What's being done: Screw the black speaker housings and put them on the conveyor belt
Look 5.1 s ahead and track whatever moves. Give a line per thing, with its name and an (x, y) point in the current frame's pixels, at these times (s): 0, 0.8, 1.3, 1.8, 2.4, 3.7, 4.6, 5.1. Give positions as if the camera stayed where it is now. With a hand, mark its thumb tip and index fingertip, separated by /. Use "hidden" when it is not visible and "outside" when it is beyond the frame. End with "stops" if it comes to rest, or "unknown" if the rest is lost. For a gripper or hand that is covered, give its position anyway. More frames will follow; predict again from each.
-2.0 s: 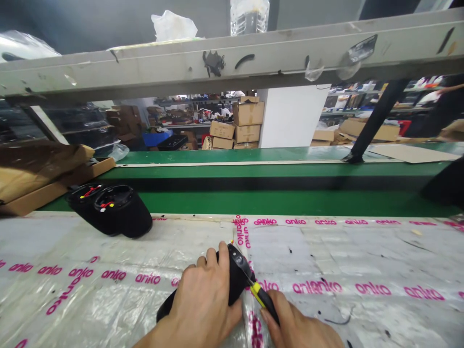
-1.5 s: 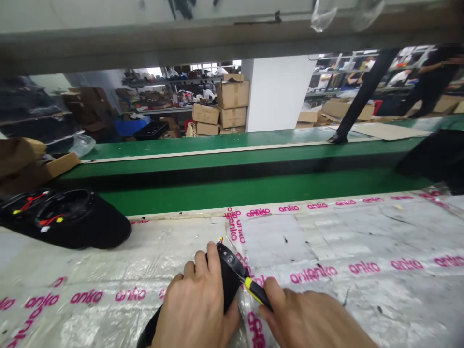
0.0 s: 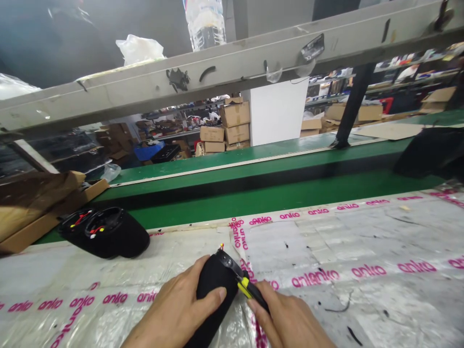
yellow and black utility knife: (250, 289) (248, 283) (246, 279) (267, 270) (249, 278) (245, 270) (249, 276) (251, 281)
black speaker housing: (212, 295) (216, 288) (218, 283) (213, 287) (213, 282) (210, 282) (219, 281) (222, 280)
left hand: (217, 286)/(218, 257) (218, 285)/(214, 258) (219, 284)/(215, 257) (215, 285)/(208, 253) (208, 287)/(206, 247) (221, 285)/(212, 240) (225, 285)/(218, 242) (227, 289)/(218, 242)

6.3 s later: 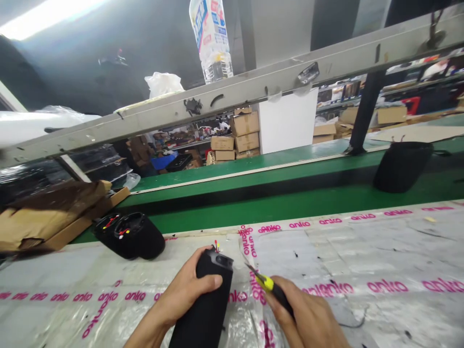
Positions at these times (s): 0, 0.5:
yellow and black utility knife: (272, 287) (232, 282)
black speaker housing: (205, 300) (198, 283)
left hand: (221, 275)/(216, 249) (209, 265)/(181, 237)
right hand: (274, 302)/(262, 283) (239, 294)/(239, 291)

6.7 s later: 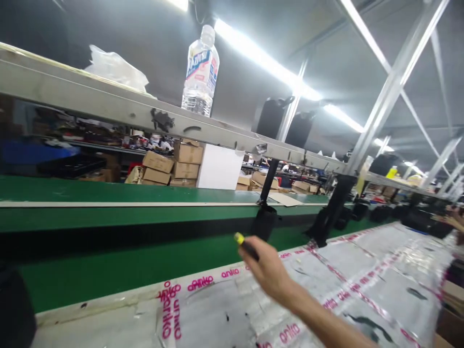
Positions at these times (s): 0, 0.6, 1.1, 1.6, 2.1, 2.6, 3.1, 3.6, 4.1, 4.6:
yellow and black utility knife: (245, 245) (258, 217) (189, 321) (196, 339) (195, 347) outside outside outside outside outside
black speaker housing: (265, 223) (249, 229) hidden outside outside outside outside outside outside outside
right hand: (240, 248)/(239, 248) (256, 222)/(257, 220) outside outside outside outside outside outside outside outside

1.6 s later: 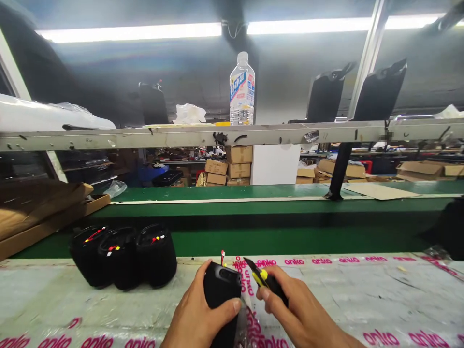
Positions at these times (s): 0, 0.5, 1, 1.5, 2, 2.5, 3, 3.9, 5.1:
yellow and black utility knife: (266, 279) (266, 285) (262, 287) (248, 279) (237, 286) (233, 290) (233, 286) (230, 285) (318, 276)
black speaker housing: (221, 304) (229, 307) (232, 315) (210, 307) (206, 313) (208, 314) (209, 312) (214, 304) (220, 286)
left hand: (233, 297)/(212, 260) (239, 304)/(215, 263) (234, 300)/(230, 273) (215, 278)/(198, 254) (209, 278)/(190, 259) (214, 281)/(191, 259) (215, 280)/(189, 258) (220, 281)/(187, 258) (230, 259)/(196, 245)
right hand: (261, 284)/(261, 292) (262, 292)/(257, 290) (256, 294)/(251, 296) (246, 287)/(240, 283) (234, 294)/(238, 296) (229, 297)/(239, 304) (229, 295)/(239, 301) (236, 294)/(236, 296) (296, 277)/(295, 289)

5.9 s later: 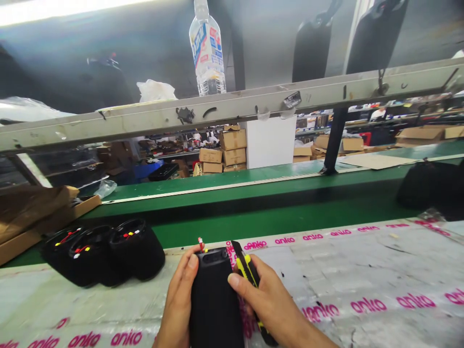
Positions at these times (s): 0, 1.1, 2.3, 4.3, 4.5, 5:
yellow and black utility knife: (249, 274) (246, 276) (224, 317) (227, 294) (224, 300) (229, 276)
black speaker housing: (215, 302) (186, 338) (194, 325) (195, 317) (195, 314) (205, 308)
left hand: (197, 253)/(202, 246) (213, 316)/(221, 274) (197, 331)/(190, 281) (191, 319)/(184, 279) (188, 322)/(186, 278) unknown
right hand: (231, 275)/(232, 273) (237, 279)/(238, 291) (228, 326)/(230, 329) (225, 299)/(231, 305) (225, 309)/(231, 310) (223, 285)/(222, 278)

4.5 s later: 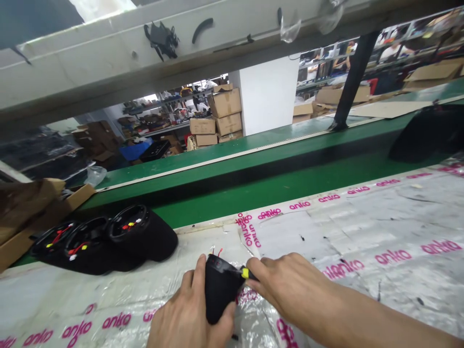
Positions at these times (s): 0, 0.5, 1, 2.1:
yellow and black utility knife: (247, 274) (250, 251) (260, 240) (257, 264)
black speaker housing: (219, 290) (229, 283) (239, 276) (231, 270)
right hand: (249, 281)/(257, 282) (246, 261)/(243, 253) (256, 243)/(258, 254) (261, 269)/(261, 270)

